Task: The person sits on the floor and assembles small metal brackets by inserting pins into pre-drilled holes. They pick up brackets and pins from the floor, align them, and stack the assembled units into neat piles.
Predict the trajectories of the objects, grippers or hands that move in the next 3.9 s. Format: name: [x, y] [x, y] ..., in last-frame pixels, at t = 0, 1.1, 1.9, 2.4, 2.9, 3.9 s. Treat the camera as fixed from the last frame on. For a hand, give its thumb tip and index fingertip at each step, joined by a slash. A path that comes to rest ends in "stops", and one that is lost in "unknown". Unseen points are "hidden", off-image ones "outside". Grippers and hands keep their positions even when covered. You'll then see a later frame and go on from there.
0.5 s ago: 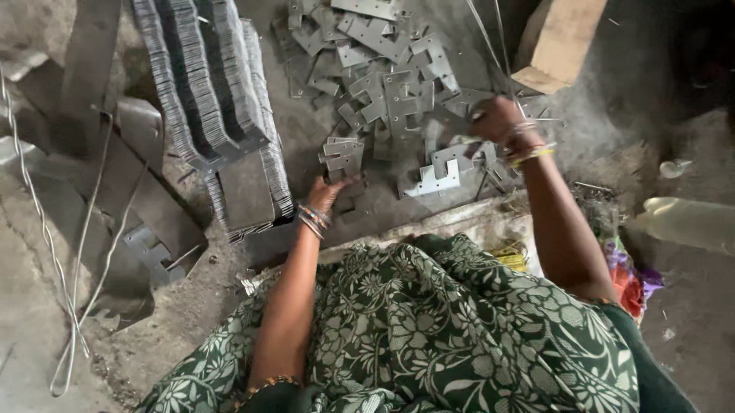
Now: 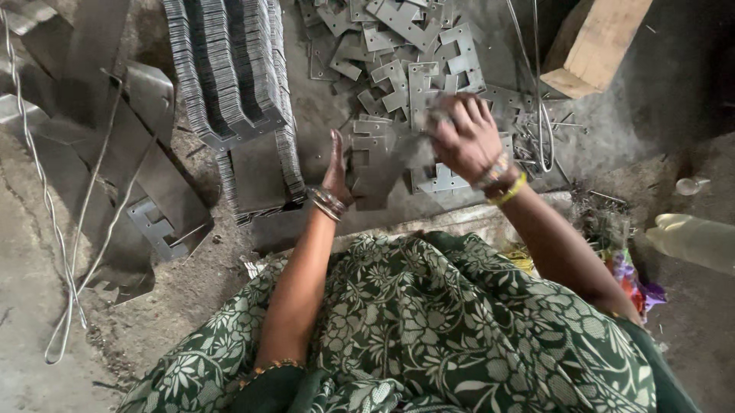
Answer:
stack of notched metal hinge plates: [372, 161] [356, 154] [360, 157] [361, 159] [357, 169] [357, 167]
notched metal hinge plate: hidden hidden [444, 113] [413, 147] hidden hidden
left hand: [338, 134]/[360, 136] [344, 139]/[353, 135] [328, 141]/[353, 132] [315, 144]/[333, 142] [305, 145]/[361, 139] [358, 154]/[364, 145]
right hand: [430, 129]/[432, 114] [407, 105]/[421, 71] [443, 99]/[444, 94] [414, 146]/[406, 128] [428, 135]/[413, 118] [411, 144]/[408, 127]

